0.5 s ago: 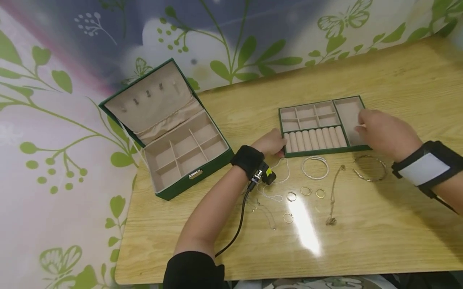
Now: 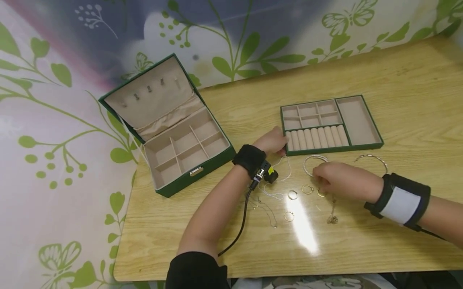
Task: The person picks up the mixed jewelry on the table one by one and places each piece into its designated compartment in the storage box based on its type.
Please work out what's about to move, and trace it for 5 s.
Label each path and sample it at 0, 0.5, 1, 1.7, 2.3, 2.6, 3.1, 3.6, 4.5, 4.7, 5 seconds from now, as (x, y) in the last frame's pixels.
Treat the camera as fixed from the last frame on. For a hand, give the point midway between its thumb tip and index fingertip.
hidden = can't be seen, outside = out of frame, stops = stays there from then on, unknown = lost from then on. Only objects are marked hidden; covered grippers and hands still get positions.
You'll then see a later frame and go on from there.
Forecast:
small metal ring: (321, 192) (319, 191) (309, 156) (291, 138) hidden hidden hidden hidden (292, 139) stops
right hand: (316, 186) (314, 184) (305, 153) (292, 137) (291, 138) (291, 139) (290, 138) (291, 136) (297, 141) (300, 160) (304, 180)

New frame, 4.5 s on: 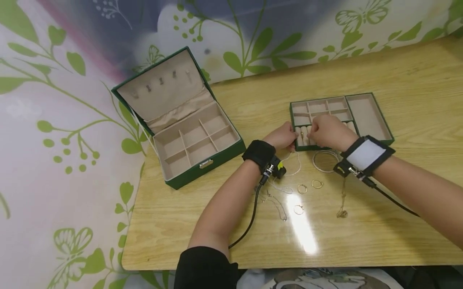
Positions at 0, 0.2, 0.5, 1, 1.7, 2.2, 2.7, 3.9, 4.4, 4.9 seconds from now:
small metal ring: (317, 184) (317, 184) (317, 184) (317, 183) (315, 181) (314, 160) (315, 136) (309, 131) stops
right hand: (307, 137) (310, 156) (314, 175) (316, 186) (313, 182) (314, 164) (314, 140) (307, 129) (307, 132) (305, 133)

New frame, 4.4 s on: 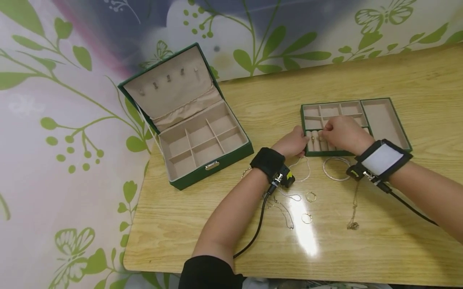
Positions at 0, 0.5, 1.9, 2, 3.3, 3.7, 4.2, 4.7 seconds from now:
small metal ring: (311, 197) (311, 197) (311, 197) (311, 197) (312, 188) (323, 170) (338, 149) (336, 136)
right hand: (319, 137) (316, 137) (312, 163) (310, 171) (311, 180) (320, 166) (333, 146) (333, 137)

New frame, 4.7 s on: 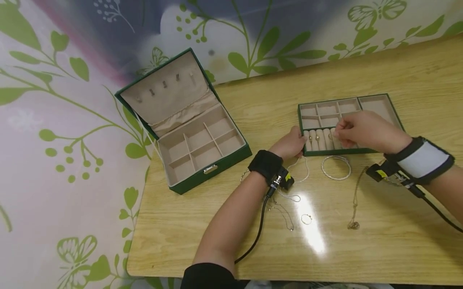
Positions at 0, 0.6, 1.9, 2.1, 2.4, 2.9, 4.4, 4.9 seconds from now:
thin metal ring: (306, 219) (306, 219) (306, 219) (306, 219) (306, 219) (306, 219) (316, 202) (323, 166)
right hand: (330, 136) (324, 137) (321, 139) (322, 139) (330, 135) (316, 161) (311, 196) (319, 166)

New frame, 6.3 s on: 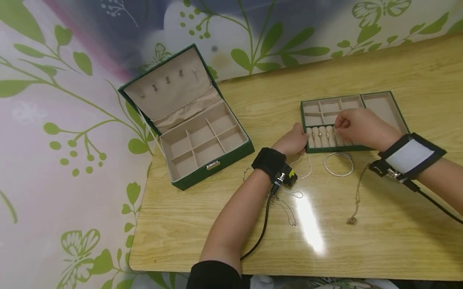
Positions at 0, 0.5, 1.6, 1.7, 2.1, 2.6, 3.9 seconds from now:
left hand: (303, 136) (304, 136) (304, 135) (304, 135) (305, 135) (304, 134) (273, 129)
right hand: (331, 130) (329, 133) (330, 135) (330, 135) (330, 136) (328, 136) (308, 123)

